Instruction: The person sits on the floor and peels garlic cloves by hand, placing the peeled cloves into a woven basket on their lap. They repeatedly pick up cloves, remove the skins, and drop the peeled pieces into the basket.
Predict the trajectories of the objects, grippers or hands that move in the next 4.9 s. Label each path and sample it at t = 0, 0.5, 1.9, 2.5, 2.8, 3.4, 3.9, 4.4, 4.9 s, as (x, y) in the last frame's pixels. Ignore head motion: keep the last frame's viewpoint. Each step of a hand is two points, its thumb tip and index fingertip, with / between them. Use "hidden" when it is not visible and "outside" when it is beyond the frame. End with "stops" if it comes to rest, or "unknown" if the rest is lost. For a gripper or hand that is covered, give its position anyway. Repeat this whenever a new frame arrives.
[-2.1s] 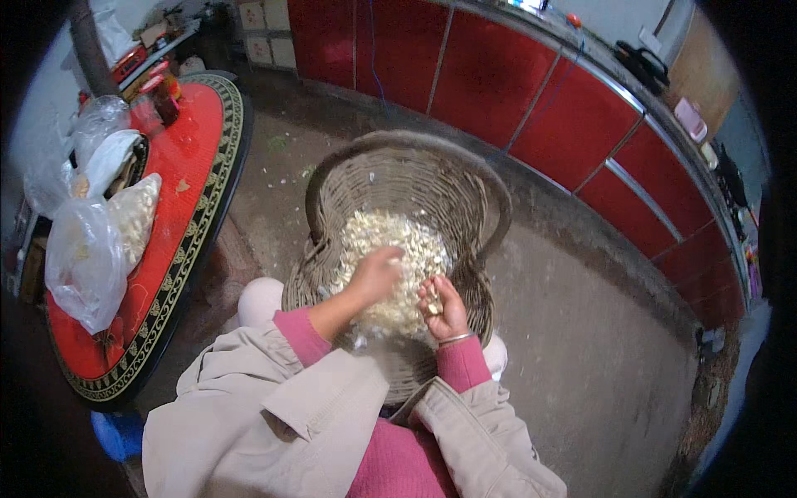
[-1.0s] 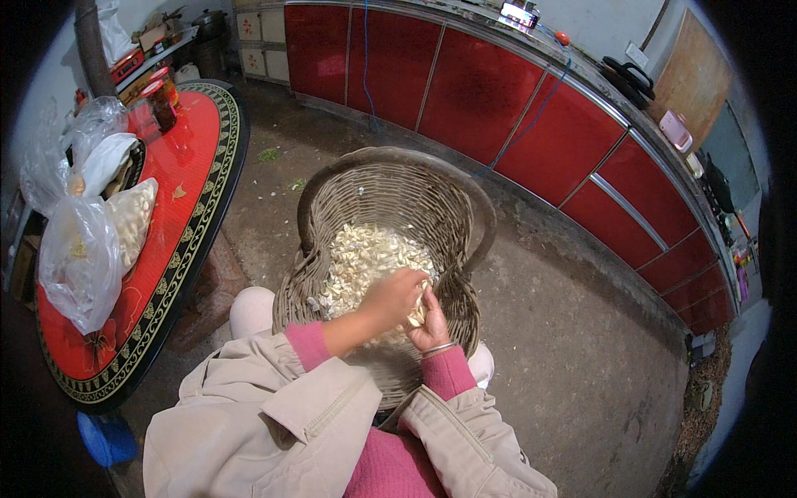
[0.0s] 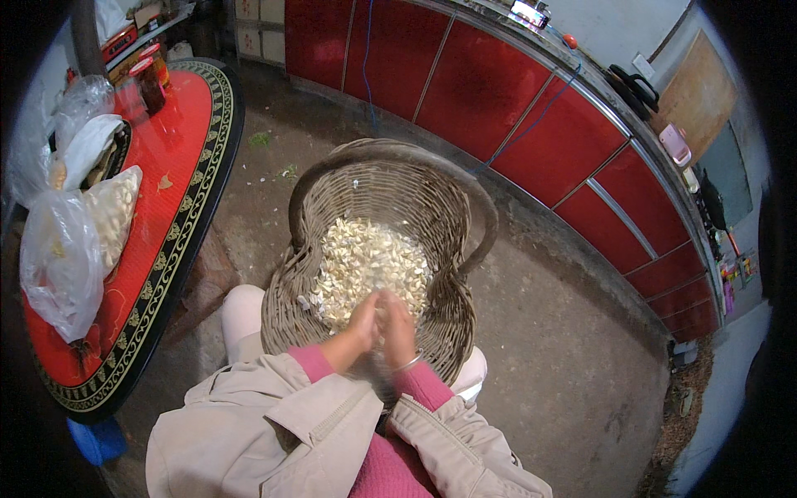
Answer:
handful of peeled garlic cloves: (380, 324) (381, 319) (353, 296) (48, 227) (65, 234) hidden hidden hidden hidden
left hand: (374, 290)/(384, 296) (372, 287)/(385, 296) (338, 270)/(351, 297) (24, 211)/(40, 205) (23, 205)/(41, 198) (318, 253)/(331, 243) (355, 309)/(346, 289) (362, 344)/(361, 323) (375, 331)/(371, 317)
right hand: (392, 299)/(382, 292) (397, 299)/(391, 293) (410, 299)/(405, 300) (409, 301)/(403, 302) (406, 302)/(403, 304) (402, 305)/(397, 306) stops

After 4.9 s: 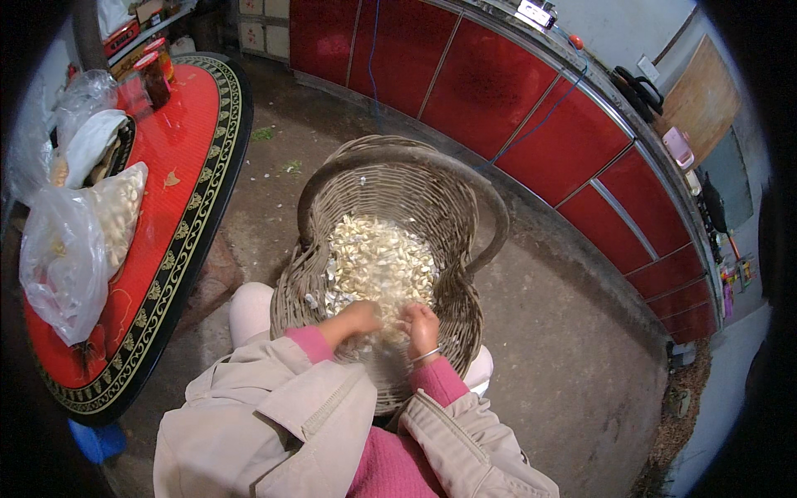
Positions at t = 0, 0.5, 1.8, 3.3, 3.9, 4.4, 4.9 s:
handful of garlic skins and cloves: hidden (400, 315) (411, 304) stops
left hand: (382, 328)/(377, 315) (403, 293)/(398, 289) (397, 272)/(405, 264) (401, 321)/(398, 298) (372, 287)/(373, 278) (391, 310)/(390, 293) (371, 282)/(372, 275)
right hand: (410, 306)/(406, 306) (411, 295)/(395, 294) (425, 294)/(407, 283) (440, 293)/(416, 275) (442, 292)/(413, 274) (445, 292)/(413, 273) (437, 291)/(409, 278)

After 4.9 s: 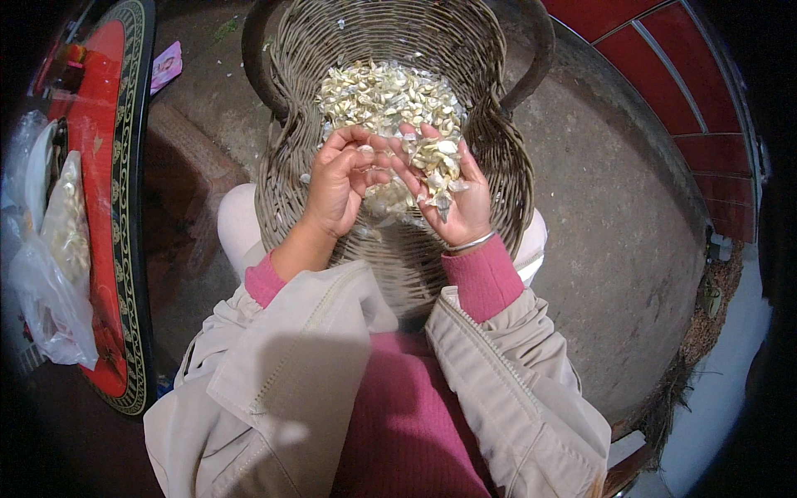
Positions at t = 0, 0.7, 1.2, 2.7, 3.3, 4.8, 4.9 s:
small bunch of garlic cloves: hidden hidden hidden hidden (466, 178) (431, 159) (434, 161)
left hand: (368, 144)/(369, 133) (401, 148)/(398, 133) (379, 139)/(377, 125) (328, 103)/(325, 98) (337, 160)/(342, 152) (372, 132)/(378, 138) (356, 126)/(364, 130)
right hand: (465, 140)/(422, 127) (452, 141)/(410, 130) (459, 140)/(413, 129) (451, 153)/(444, 149) (468, 152)/(457, 147) (442, 146)/(429, 152) (447, 145)/(436, 155)

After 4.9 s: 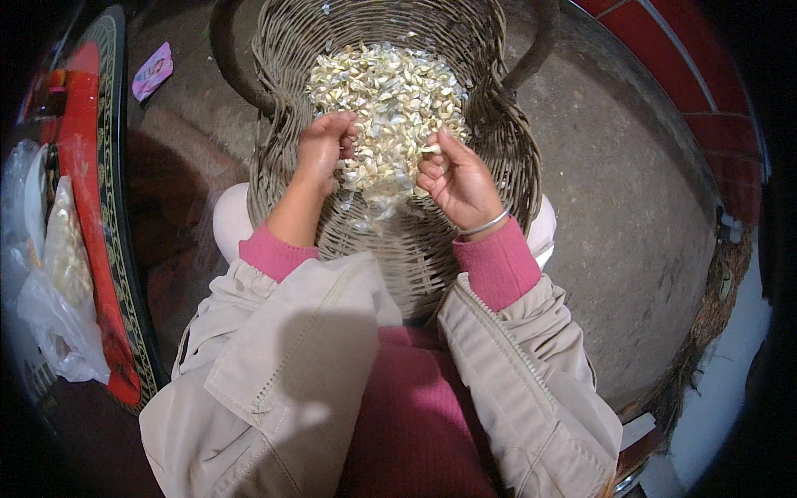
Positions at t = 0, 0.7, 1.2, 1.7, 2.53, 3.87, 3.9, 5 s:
small bunch of garlic cloves: (431, 149) (454, 166) (454, 165) (449, 160) (453, 163) stops
left hand: (348, 116)/(357, 118) (346, 160)/(350, 158) (357, 162)/(356, 153) (404, 147)/(403, 140) (361, 176)/(357, 168) (374, 172)/(371, 163) (374, 172)/(371, 164) (371, 131)/(370, 124)
right hand: (444, 131)/(434, 143) (458, 138)/(450, 134) (463, 133)/(453, 135) (465, 127)/(438, 124) (456, 141)/(447, 136) (464, 136)/(458, 134) stops

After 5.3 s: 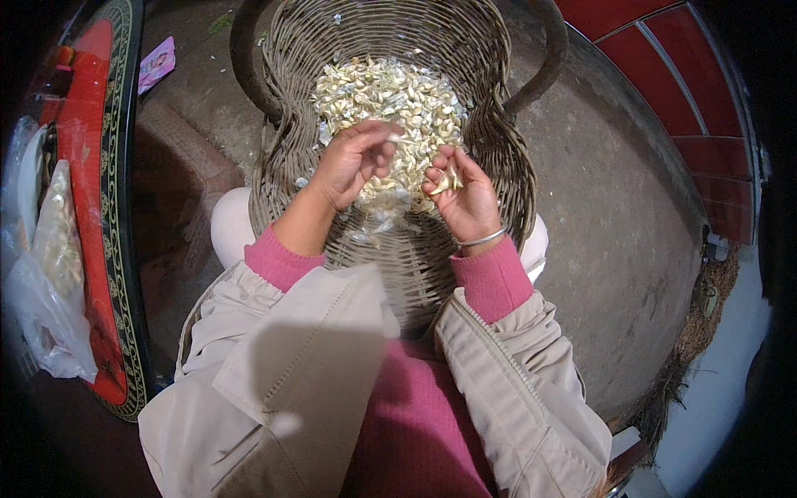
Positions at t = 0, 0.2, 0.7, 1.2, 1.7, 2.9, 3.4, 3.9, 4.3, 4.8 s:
small bunch of garlic cloves: (447, 179) (434, 185) (440, 194) (447, 200) (454, 196) (457, 180) (448, 186) stops
left hand: (385, 126)/(398, 131) (407, 153)/(418, 160) (377, 146)/(375, 147) (352, 101)/(341, 74) (374, 141)/(366, 118) (338, 106)/(393, 108) (325, 103)/(390, 103) (328, 105)/(400, 110) (364, 124)/(400, 112) (382, 147)/(397, 117)
right hand: (459, 153)/(445, 148) (443, 156)/(425, 156) (434, 165)/(425, 160) (441, 167)/(432, 168) (451, 166)/(441, 162) (457, 152)/(447, 140) (446, 155)/(434, 150) (443, 156)/(434, 153) (443, 160)/(434, 154) (438, 162)/(431, 154)

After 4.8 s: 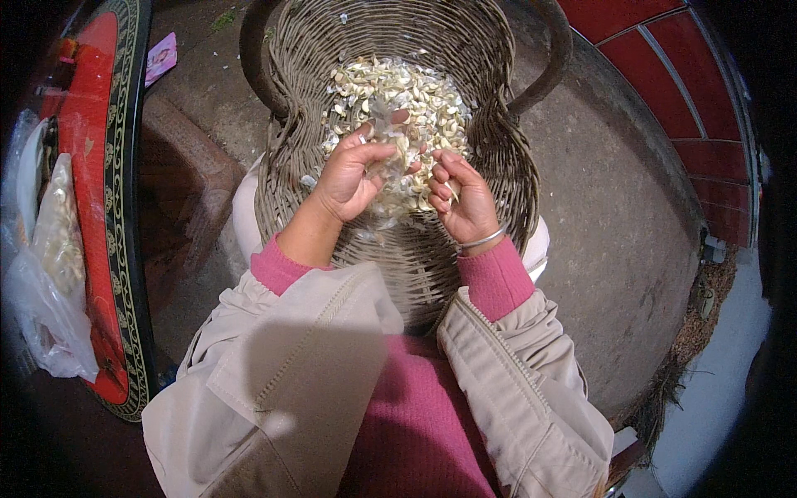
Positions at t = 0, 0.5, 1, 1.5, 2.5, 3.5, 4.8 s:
small bunch of garlic cloves: (452, 189) (447, 197) (457, 198) (448, 197) (454, 184) (476, 167) (449, 161)
left hand: (390, 146)/(404, 117) (408, 159)/(415, 140) (363, 151)/(364, 114) (376, 140)/(379, 134) (297, 131)/(306, 114) (273, 139)/(276, 117) (435, 113)/(438, 108)
right hand: (444, 162)/(437, 153) (440, 157)/(436, 159) (453, 153)/(453, 161) (440, 160)/(428, 158) (452, 155)/(447, 150) (475, 137)/(466, 127) (461, 134)/(444, 129)

